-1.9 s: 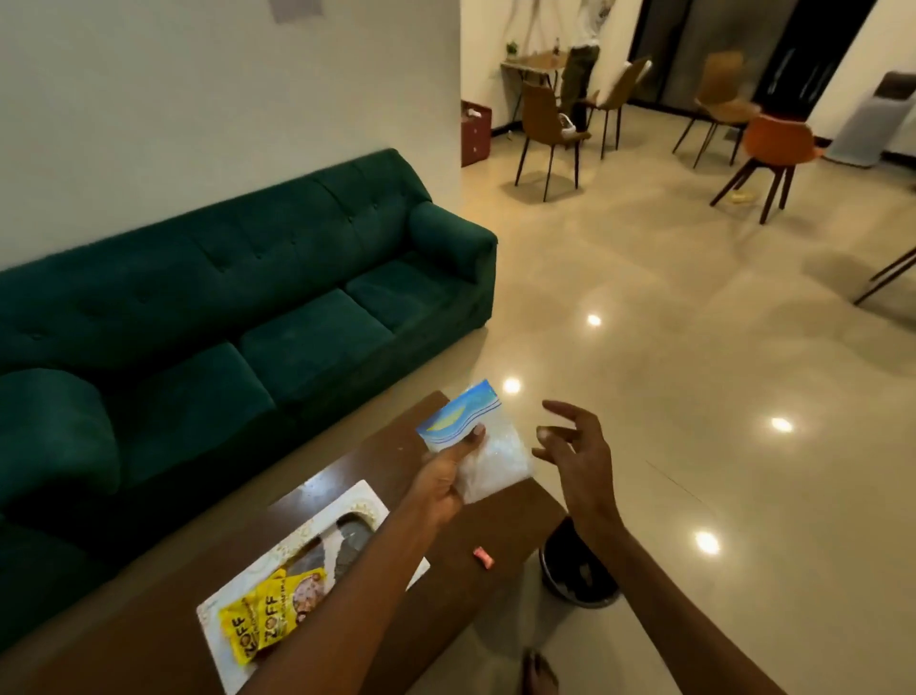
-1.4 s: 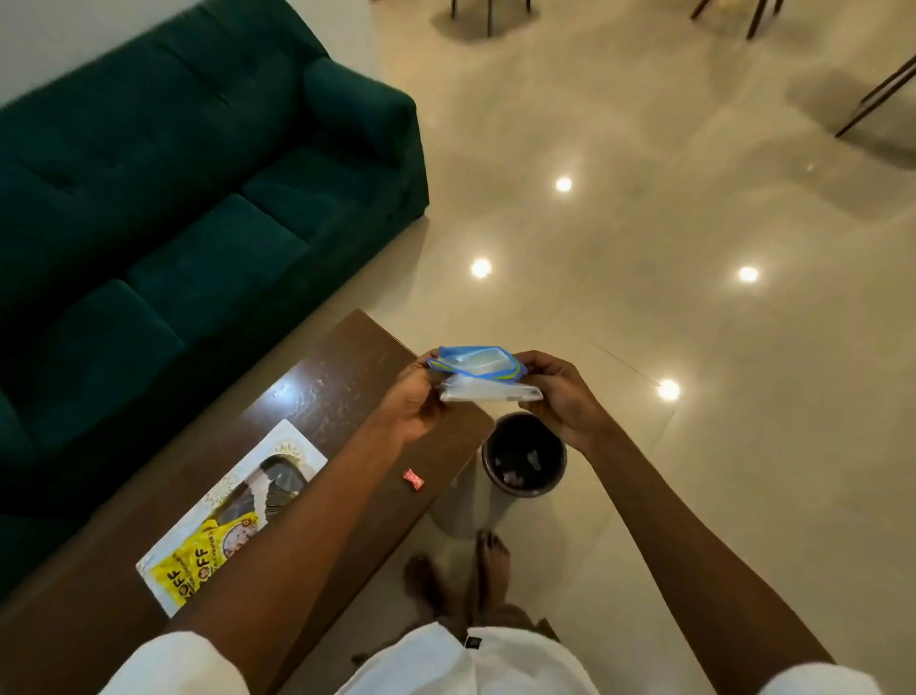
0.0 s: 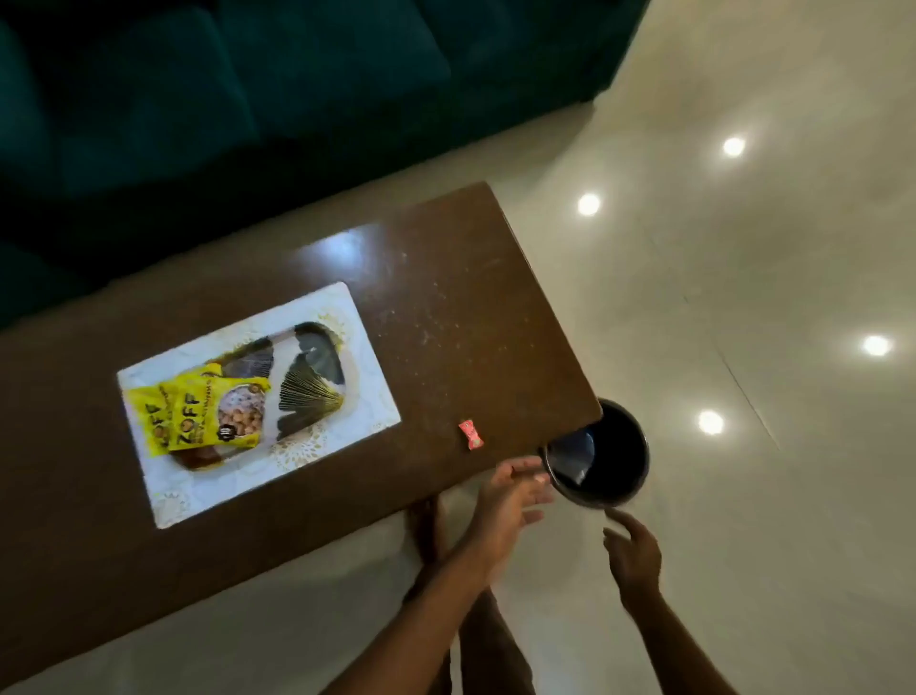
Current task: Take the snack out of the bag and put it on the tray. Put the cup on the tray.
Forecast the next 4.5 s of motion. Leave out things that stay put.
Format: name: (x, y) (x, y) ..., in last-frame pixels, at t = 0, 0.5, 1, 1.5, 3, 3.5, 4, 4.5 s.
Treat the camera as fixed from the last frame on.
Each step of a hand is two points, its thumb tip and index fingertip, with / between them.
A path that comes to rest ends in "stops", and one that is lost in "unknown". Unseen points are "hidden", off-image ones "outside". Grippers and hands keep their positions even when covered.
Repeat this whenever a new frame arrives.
yellow snack packet: (219, 411) (219, 411) (219, 411) (219, 411) (209, 411) (187, 426) (176, 399) (203, 442)
yellow snack packet: (160, 408) (160, 408) (160, 408) (160, 408) (160, 408) (160, 408) (169, 366) (178, 389)
left hand: (535, 487)/(540, 472) (170, 422)/(197, 385) outside unknown
right hand: (609, 550)/(606, 526) (338, 360)/(285, 361) outside unknown

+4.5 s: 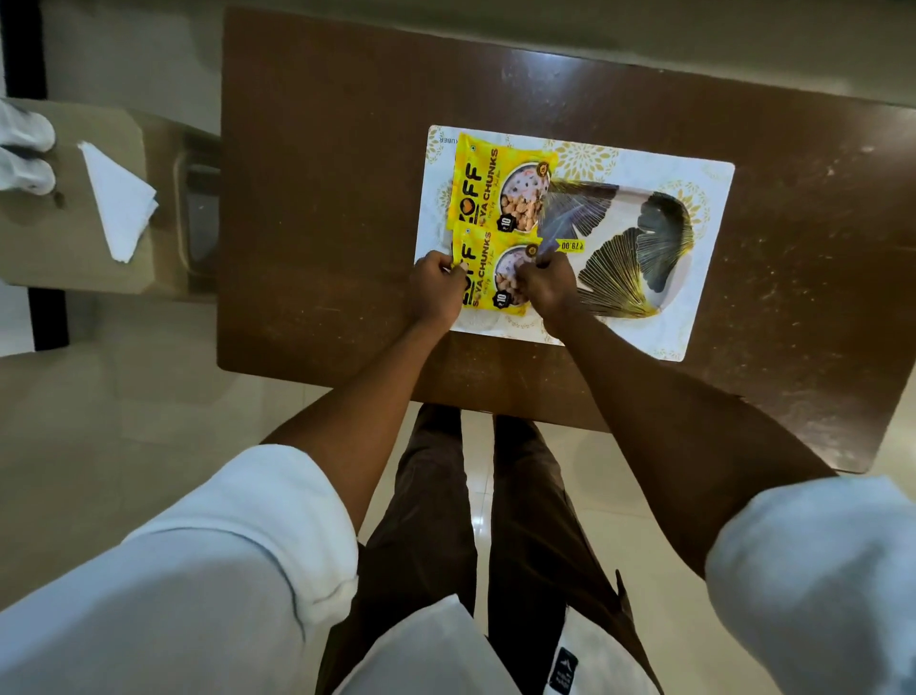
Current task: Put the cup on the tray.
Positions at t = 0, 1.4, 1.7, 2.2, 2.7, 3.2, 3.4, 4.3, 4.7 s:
small white cup: (32, 176) (32, 176) (32, 176) (32, 176) (32, 176) (32, 176) (32, 176) outside hidden
small white cup: (32, 130) (32, 130) (32, 130) (32, 130) (32, 130) (32, 130) (32, 130) outside hidden

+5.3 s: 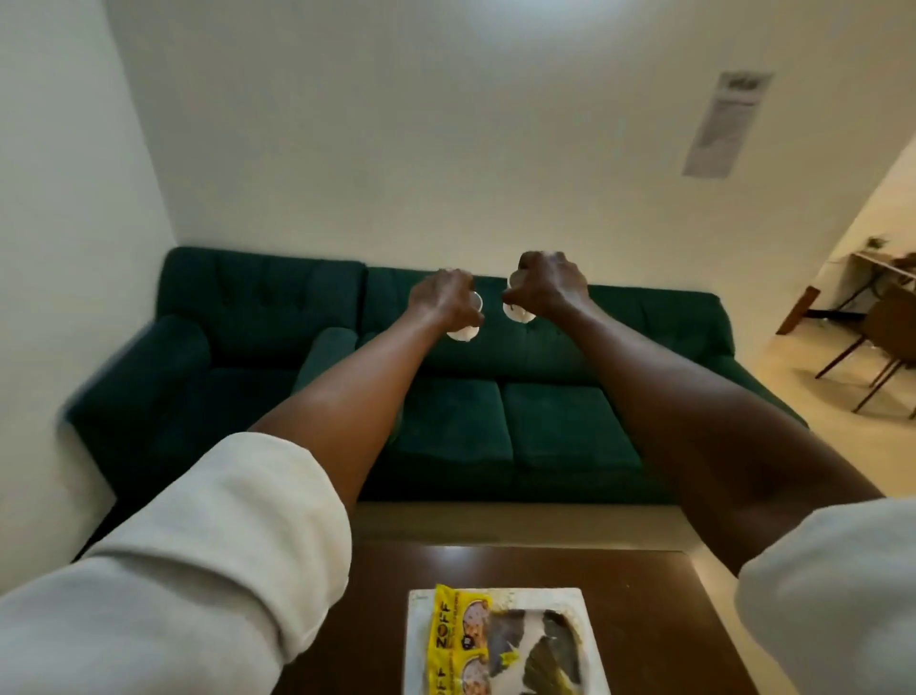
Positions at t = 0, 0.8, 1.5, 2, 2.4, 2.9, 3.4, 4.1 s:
yellow snack packet: (458, 674) (458, 674) (458, 674) (458, 674) (468, 681) (474, 684) (475, 675) hidden
small white cup: (465, 315) (528, 512) (507, 622) (503, 621) (503, 621) (503, 621) (503, 621) hidden
small white cup: (520, 295) (556, 528) (524, 616) (531, 618) (531, 618) (531, 618) (531, 618) hidden
left hand: (494, 323)/(484, 295) (539, 538)/(524, 512) (513, 638)/(505, 608) (461, 624)/(443, 602) (436, 637)/(432, 640) (441, 644)/(434, 642) (429, 613)/(414, 608) (210, 281)/(132, 255)
right hand: (512, 297)/(531, 278) (544, 544)/(557, 524) (520, 631)/(526, 601) (535, 651)/(554, 642) (487, 678)/(494, 677) (500, 688)/(503, 685) (532, 633)/(544, 655) (328, 263)/(348, 210)

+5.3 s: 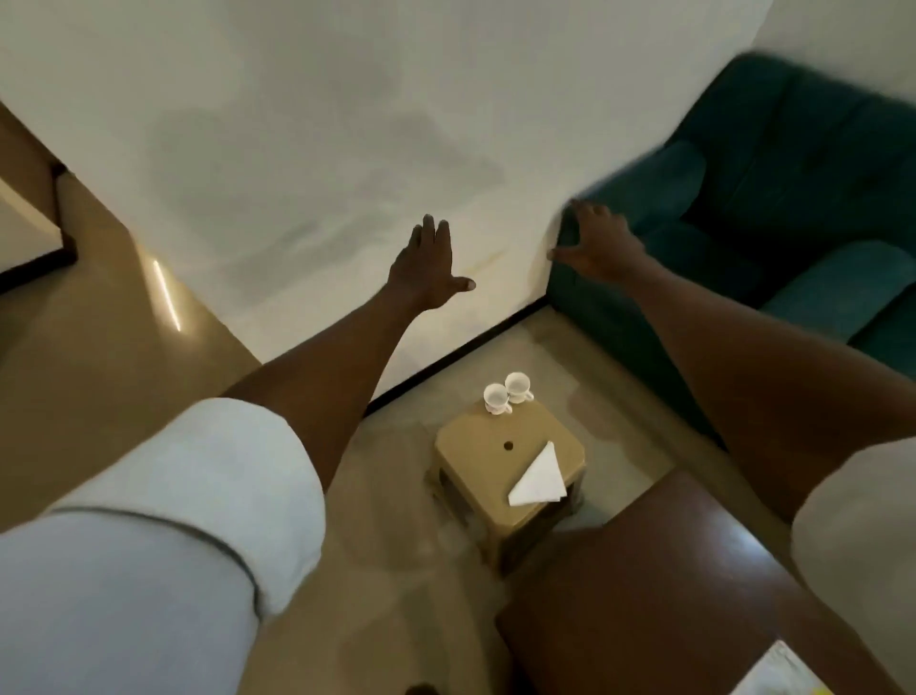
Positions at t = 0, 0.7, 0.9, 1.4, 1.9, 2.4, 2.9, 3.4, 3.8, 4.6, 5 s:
small white cup: (497, 397) (497, 397) (503, 394) (525, 351) (900, 106) hidden hidden outside outside outside outside
small white cup: (518, 385) (518, 385) (511, 386) (532, 348) outside hidden hidden hidden outside outside outside
left hand: (474, 283)/(433, 222) (515, 412)/(490, 382) (515, 406)/(496, 383) (533, 364)/(522, 344) outside unknown
right hand: (552, 257)/(581, 204) (514, 416)/(502, 374) (515, 408)/(505, 379) (529, 362)/(526, 338) outside unknown

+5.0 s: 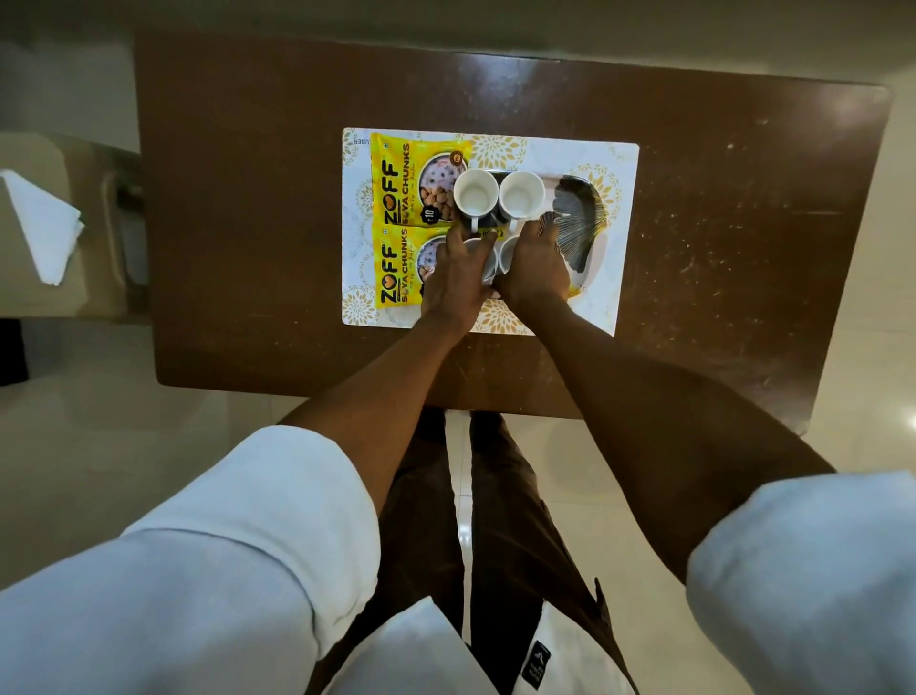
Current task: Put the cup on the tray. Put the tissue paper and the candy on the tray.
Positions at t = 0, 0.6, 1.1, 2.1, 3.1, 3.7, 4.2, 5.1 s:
folded white tissue paper: (46, 225) (46, 225) (46, 225) (46, 225) (44, 212) outside hidden hidden
left hand: (490, 291)/(491, 232) outside unknown
right hand: (495, 283)/(533, 228) outside unknown

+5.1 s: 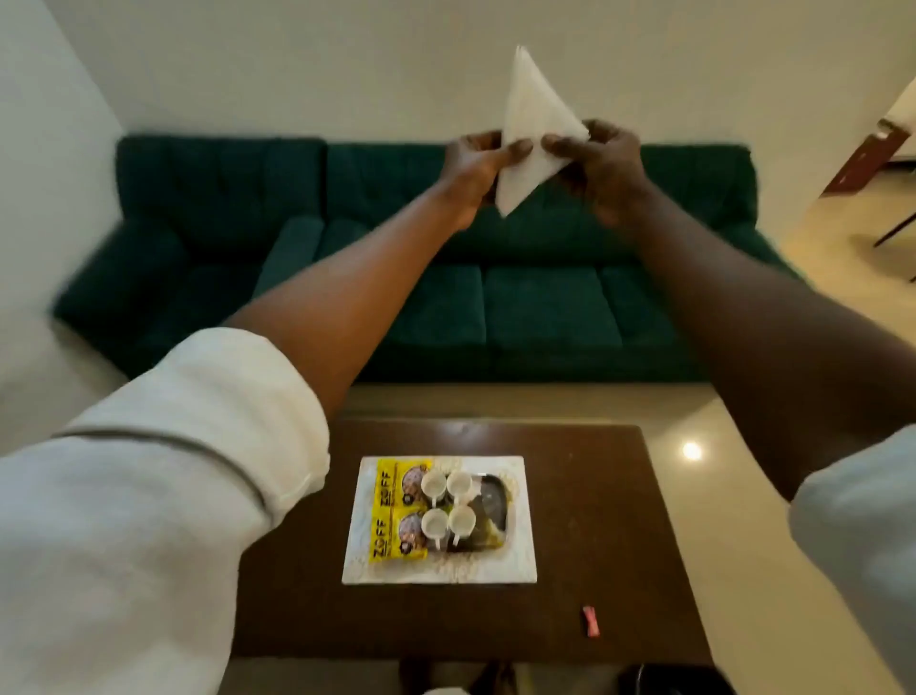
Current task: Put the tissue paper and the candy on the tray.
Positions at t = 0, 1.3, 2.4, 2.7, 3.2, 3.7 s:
folded white tissue paper: (534, 132) (485, 510) stops
small red wrapped candy: (591, 620) hidden (593, 627) (581, 609) (526, 521) (518, 510)
left hand: (524, 163)/(516, 161) (486, 543)/(489, 550) (581, 620)/(584, 625) (573, 613)/(575, 611) (526, 536)/(528, 531) (527, 535)/(520, 521)
right hand: (541, 158)/(553, 156) (497, 513)/(506, 508) (601, 628)/(603, 623) (586, 624)/(590, 616) (534, 536)/(537, 526) (526, 522)/(532, 516)

